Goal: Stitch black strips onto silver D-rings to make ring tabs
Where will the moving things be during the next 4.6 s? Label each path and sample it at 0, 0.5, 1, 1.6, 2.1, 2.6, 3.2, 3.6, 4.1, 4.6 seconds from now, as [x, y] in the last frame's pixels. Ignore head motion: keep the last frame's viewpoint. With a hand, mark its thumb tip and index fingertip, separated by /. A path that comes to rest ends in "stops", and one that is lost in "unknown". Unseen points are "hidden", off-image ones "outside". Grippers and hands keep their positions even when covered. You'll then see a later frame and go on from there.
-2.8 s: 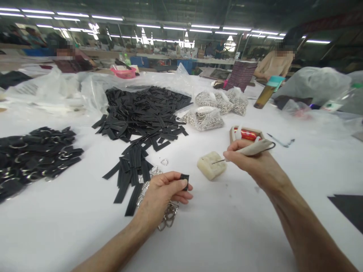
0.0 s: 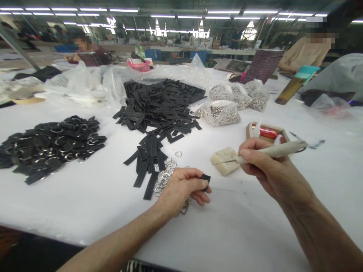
awl with white wrapped handle: [269, 152] [253, 170] [244, 185] [239, 190] [235, 188] [231, 185] [227, 184] [227, 187] [225, 187] [229, 190]
folded black strip with D-ring: [205, 181] [202, 178] [150, 160] [139, 167] [64, 160] hidden hidden hidden hidden hidden
left hand: [210, 184]/[211, 186] [205, 181]/[206, 182] [156, 160]/[153, 161] [145, 166]/[143, 165] [67, 152]/[73, 153] [111, 166]/[114, 164] [162, 153]/[160, 143] [147, 167]/[147, 158] [140, 181]/[163, 175] [159, 168]/[161, 177]
right hand: [239, 151]/[242, 157] [233, 161]/[233, 162] [224, 178]/[221, 166] [224, 180]/[217, 170] unknown

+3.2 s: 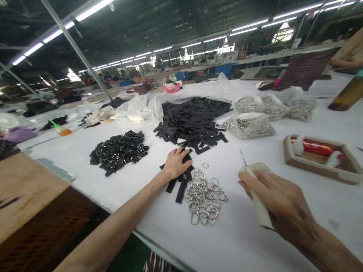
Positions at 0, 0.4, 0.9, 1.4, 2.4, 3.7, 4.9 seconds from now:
awl with white wrapped handle: [257, 198] [257, 201] [255, 201] [258, 203] [265, 187] [229, 214] [252, 192]
black fabric strip: hidden hidden hidden [187, 172] [232, 190] [198, 157] [226, 187]
left hand: [191, 161]/[189, 152] [180, 172]/[179, 165] [175, 184]/[192, 181] [191, 173]/[191, 182] [235, 178]/[243, 192] [201, 156]/[202, 155] [227, 188]/[234, 194]
right hand: [247, 186]/[239, 180] [248, 190]/[239, 185] [248, 194]/[238, 186] [241, 194]/[235, 184] [245, 180]/[245, 179] [224, 198]/[221, 205] [242, 182]/[240, 186]

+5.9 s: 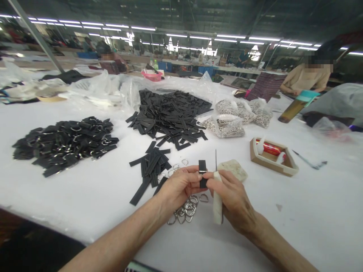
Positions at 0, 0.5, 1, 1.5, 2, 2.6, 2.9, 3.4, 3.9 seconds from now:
awl with white wrapped handle: [217, 196] [223, 198] [232, 185] [230, 183] [230, 184] [231, 184] [231, 185] [233, 185] [229, 184]
black fabric strip: [202, 174] [203, 176] [209, 171] [210, 172] [210, 173] stops
silver D-ring: [202, 172] [204, 177] [211, 177] [211, 179] [212, 181] hidden hidden hidden hidden
left hand: [204, 177]/[203, 170] [206, 175]/[201, 172] [212, 174]/[214, 174] [214, 176]/[216, 178] [213, 177]/[216, 179] [213, 178]/[217, 180] [216, 180]/[219, 180] [216, 179]/[215, 181] [215, 178]/[212, 179]
right hand: [211, 186]/[205, 190] [213, 185]/[209, 187] [219, 176]/[220, 175] stops

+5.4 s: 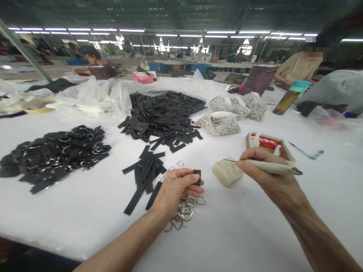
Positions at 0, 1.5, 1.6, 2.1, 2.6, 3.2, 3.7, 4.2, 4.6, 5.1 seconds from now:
awl with white wrapped handle: [267, 166] [279, 154] [279, 155] [260, 163] [254, 165] [256, 168] [273, 171] [255, 187] [242, 200] [235, 202]
black fabric strip: [197, 177] [203, 180] [203, 180] [208, 183] [211, 187] [209, 189] [205, 185] [177, 175] hidden hidden
silver D-ring: [199, 184] [205, 187] [205, 187] hidden hidden hidden hidden hidden hidden hidden
left hand: [200, 175]/[200, 177] [207, 178]/[209, 182] [207, 179]/[209, 182] [212, 185]/[215, 186] [214, 189]/[217, 190] [212, 188]/[215, 195] [208, 184]/[209, 190] [178, 174]/[178, 174] [112, 170]/[109, 164] [157, 193]/[157, 193]
right hand: [239, 161]/[241, 163] [250, 154]/[256, 163] [250, 154]/[258, 164] [235, 163]/[241, 171] [229, 166]/[236, 175] [232, 166]/[238, 176] [240, 162]/[240, 165] unknown

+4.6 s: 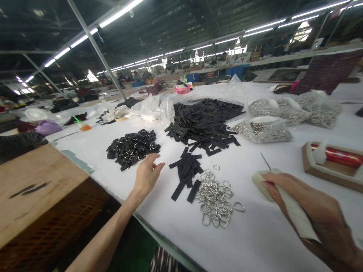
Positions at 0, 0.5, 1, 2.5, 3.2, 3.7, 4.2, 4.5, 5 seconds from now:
awl with white wrapped handle: [292, 209] [282, 211] [256, 213] [257, 200] [257, 203] [260, 208] [263, 207] [269, 206] [275, 190]
black fabric strip: [194, 190] [196, 184] [191, 177] [247, 190] [248, 192] [239, 178] [241, 178] [240, 177] [246, 175]
silver D-ring: [239, 206] [239, 206] [239, 204] [248, 177] [249, 180] [238, 175] [240, 178] [241, 184] [245, 183]
left hand: [165, 161]/[163, 156] [197, 186]/[196, 186] [193, 179]/[197, 182] [248, 191]/[254, 178] [252, 190]/[257, 175] [241, 179]/[242, 172] [240, 181]/[239, 174] [244, 179]/[240, 178] [255, 182]/[258, 180]
right hand: [268, 190]/[264, 180] [267, 197]/[257, 186] [245, 202]/[243, 203] [260, 186]/[252, 180] [257, 188]/[250, 182] [255, 194]/[248, 194] [256, 192]/[249, 196] [252, 189]/[251, 185] [256, 181]/[263, 179]

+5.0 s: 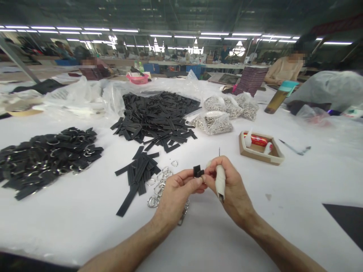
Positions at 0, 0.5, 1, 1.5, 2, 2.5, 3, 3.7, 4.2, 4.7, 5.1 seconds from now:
awl with white wrapped handle: [220, 181] [219, 179] [223, 177] [216, 180] [220, 182] [218, 182] [219, 183] [266, 155] [248, 160] [269, 158] [257, 165]
black fabric strip: [198, 172] [197, 172] [202, 175] [203, 172] [199, 177] [198, 177] [198, 179] [196, 178] [198, 179] [198, 181] [203, 183]
silver D-ring: [200, 178] hidden hidden hidden hidden hidden hidden [198, 184] [201, 186] [201, 186] hidden
right hand: [206, 176]/[211, 172] [205, 175]/[211, 171] [206, 174]/[211, 170] [207, 175]/[210, 170] [205, 177]/[209, 174] [206, 177]/[209, 176] [205, 177]/[210, 175] [240, 155]/[243, 162] [231, 164]/[233, 170] [240, 158]/[244, 166] [230, 166]/[233, 173]

